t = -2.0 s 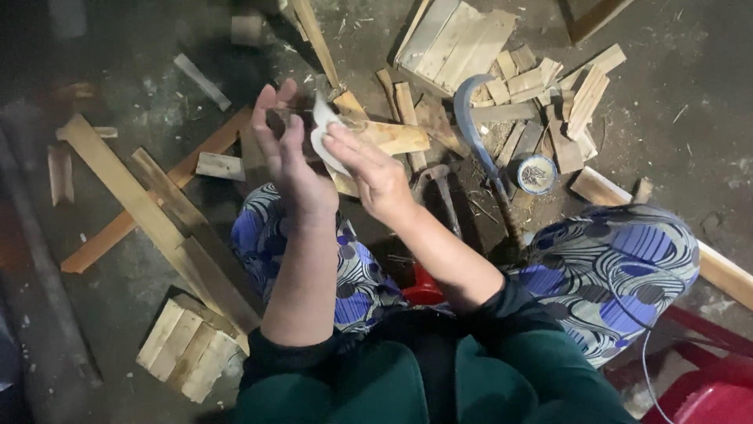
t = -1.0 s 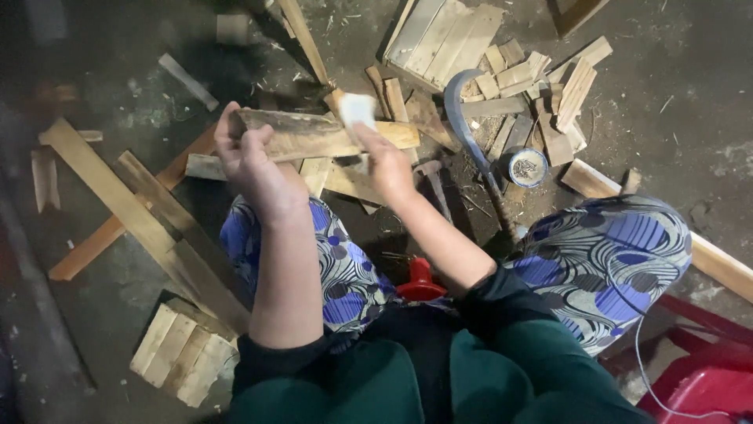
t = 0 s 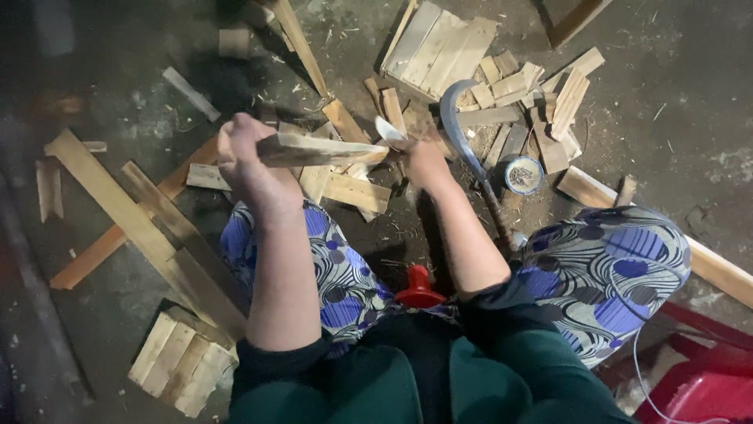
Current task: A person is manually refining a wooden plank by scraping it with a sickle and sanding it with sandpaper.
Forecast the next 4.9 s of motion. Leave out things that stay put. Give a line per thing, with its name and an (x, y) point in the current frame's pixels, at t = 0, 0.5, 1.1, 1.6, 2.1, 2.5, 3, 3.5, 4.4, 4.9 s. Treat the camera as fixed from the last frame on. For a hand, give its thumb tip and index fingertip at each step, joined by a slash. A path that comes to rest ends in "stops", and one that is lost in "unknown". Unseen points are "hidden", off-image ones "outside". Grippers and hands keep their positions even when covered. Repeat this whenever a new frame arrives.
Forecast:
maroon sandpaper with white backing: (391, 133) (378, 146) (378, 135) (398, 147) (381, 115) (383, 112) (448, 59) (530, 17) (515, 33) (439, 78)
tan wooden plank with dark streak: (315, 151) (309, 157) (322, 154) (336, 157) (333, 115) (325, 124) (274, 130) (300, 112) (316, 110) (341, 121)
left hand: (236, 110)/(262, 138) (227, 126)/(240, 105) (310, 150)/(262, 86) (330, 139)/(258, 89) (372, 120)/(343, 99) (337, 121)/(355, 100) (239, 134)/(274, 93) (228, 125)/(270, 82) (237, 128)/(285, 87) (256, 118)/(304, 108)
right hand: (410, 160)/(389, 147) (397, 173)/(378, 161) (388, 171)/(368, 147) (392, 181)/(390, 153) (392, 153)/(377, 133) (388, 155)/(372, 117) (446, 87)/(431, 60) (520, 55)/(514, 9) (515, 57)/(502, 27) (433, 106)/(416, 80)

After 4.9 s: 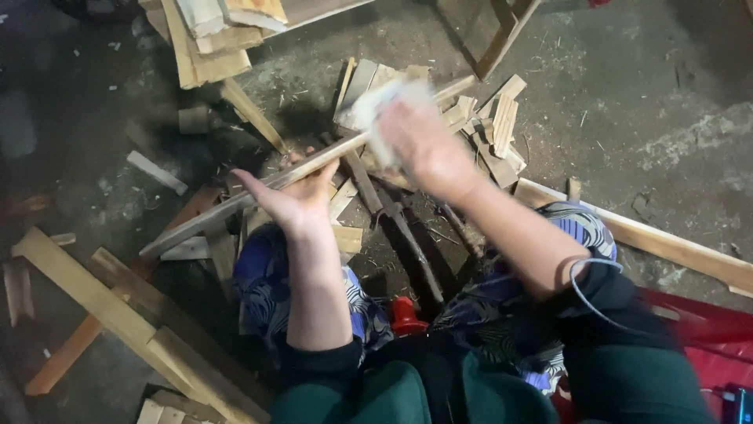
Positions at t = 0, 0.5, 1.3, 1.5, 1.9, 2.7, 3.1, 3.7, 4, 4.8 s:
maroon sandpaper with white backing: (391, 115) (490, 61) (367, 138) (368, 144) (410, 96) (378, 149) (410, 118) (441, 93) (369, 137) (430, 69)
tan wooden plank with dark streak: (312, 164) (308, 161) (302, 157) (311, 152) (366, 118) (230, 173) (246, 172) (256, 175) (260, 167) (403, 137)
left hand: (234, 170)/(277, 157) (232, 165)/(265, 157) (290, 147)/(309, 117) (335, 145)/(344, 145) (386, 155)/(373, 160) (241, 171)/(234, 163) (209, 181)/(231, 139) (195, 190)/(218, 147) (193, 182)/(219, 140) (414, 173)/(387, 160)
right hand: (391, 140)/(372, 119) (509, 83)/(493, 57) (381, 169)/(362, 140) (370, 179)/(359, 145) (423, 126)/(415, 83) (388, 174)/(367, 148) (416, 145)/(400, 116) (438, 124)/(430, 93) (377, 162)/(357, 146) (441, 117)/(426, 106)

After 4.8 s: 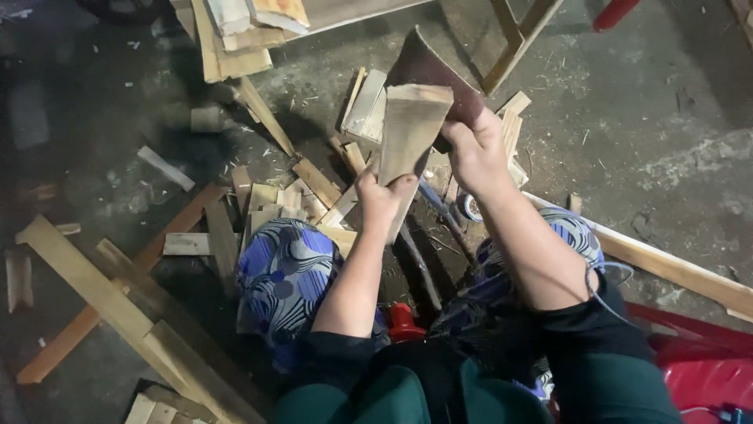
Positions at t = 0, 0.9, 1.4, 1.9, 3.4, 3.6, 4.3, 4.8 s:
maroon sandpaper with white backing: (438, 78) (408, 187) (441, 132) (433, 126) (386, 161) (416, 120) (426, 113) (425, 102)
tan wooden plank with dark streak: (408, 144) (219, 164) (254, 168) (243, 179) (192, 196) (198, 151) (405, 170) (364, 247)
left hand: (418, 179)/(392, 166) (227, 173)/(238, 169) (180, 173)/(218, 138) (199, 191)/(225, 145) (210, 184)/(202, 149) (284, 169)/(275, 127) (367, 218)/(394, 184) (343, 306)/(356, 276)
right hand: (447, 125)/(433, 114) (415, 209)/(419, 208) (456, 155)/(437, 142) (434, 155)/(421, 127) (388, 194)/(387, 198) (417, 158)/(417, 147) (415, 127)/(406, 118) (439, 123)/(417, 107)

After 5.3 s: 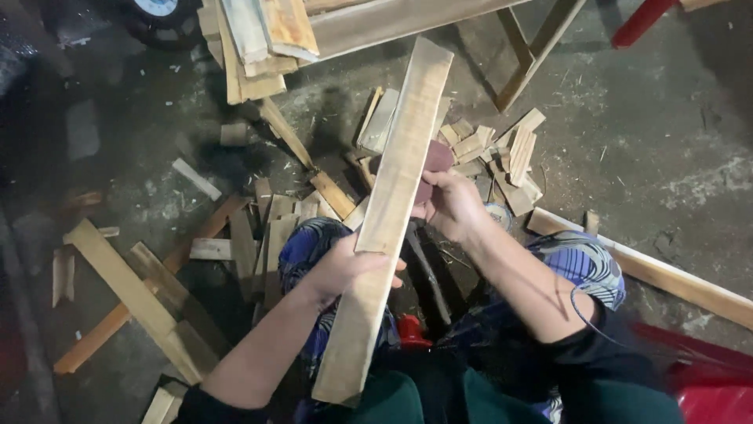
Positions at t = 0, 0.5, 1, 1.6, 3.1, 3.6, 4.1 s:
maroon sandpaper with white backing: (435, 167) (493, 119) (440, 171) (457, 176) (526, 139) (529, 128) (619, 131)
tan wooden plank with dark streak: (386, 218) (437, 146) outside outside outside outside hidden
left hand: (385, 258)/(386, 246) (377, 340)/(386, 310) (374, 20)/(370, 32) (324, 34)/(319, 45) outside unknown
right hand: (429, 174)/(424, 162) (485, 132)/(467, 116) (461, 184)/(442, 181) (477, 187)/(463, 192) (529, 162)/(510, 168) (525, 153)/(517, 142) (610, 140)/(606, 120)

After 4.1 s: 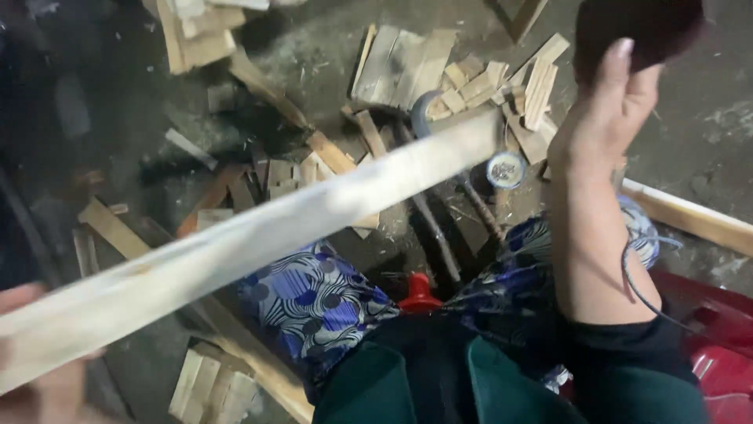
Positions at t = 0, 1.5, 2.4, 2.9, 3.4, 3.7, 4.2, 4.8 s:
maroon sandpaper with white backing: (638, 35) (292, 133) (344, 133) (332, 117) (310, 100) (343, 143) (340, 130) (369, 137)
pale whitish wooden plank: (265, 236) (319, 140) (269, 142) (284, 142) (282, 127) (297, 147) (277, 139) (287, 139)
left hand: (18, 340)/(26, 295) (271, 118)/(251, 95) (218, 123)/(236, 88) (270, 121)/(246, 79) (262, 105)/(267, 109) (270, 120)/(263, 125) (212, 106)/(227, 102) (228, 124)/(247, 120)
right hand: (623, 50)/(622, 22) (289, 176)/(282, 149) (342, 155)/(334, 135) (329, 148)/(324, 122) (340, 159)/(310, 116) (366, 171)/(346, 150) (350, 163)/(343, 142) (371, 169)/(364, 144)

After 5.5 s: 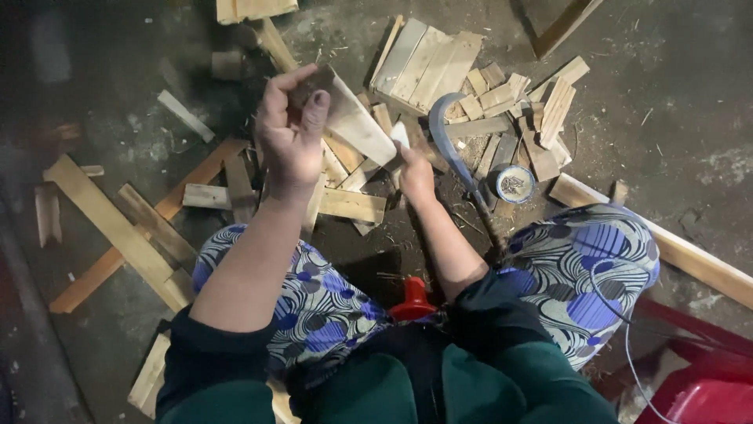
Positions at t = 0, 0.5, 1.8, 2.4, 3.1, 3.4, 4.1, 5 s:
maroon sandpaper with white backing: (400, 138) (389, 121) (412, 120) (432, 118) (415, 116) (451, 129) (429, 130) (388, 156)
pale whitish wooden plank: (353, 120) (352, 126) (222, 131) (220, 113) (233, 119) (235, 115) (205, 100) (197, 90)
left hand: (327, 97)/(315, 72) (350, 99)/(351, 103) (193, 110)/(222, 103) (242, 97)/(247, 91) (300, 98)/(298, 99) (254, 97)/(259, 87) (236, 95)/(247, 88) (197, 79)/(210, 90)
right hand: (401, 159)/(396, 144) (393, 152)/(385, 133) (405, 137)/(401, 126) (431, 139)/(441, 110) (400, 130)/(398, 122) (454, 146)/(446, 121) (436, 151)/(426, 134) (393, 179)/(381, 155)

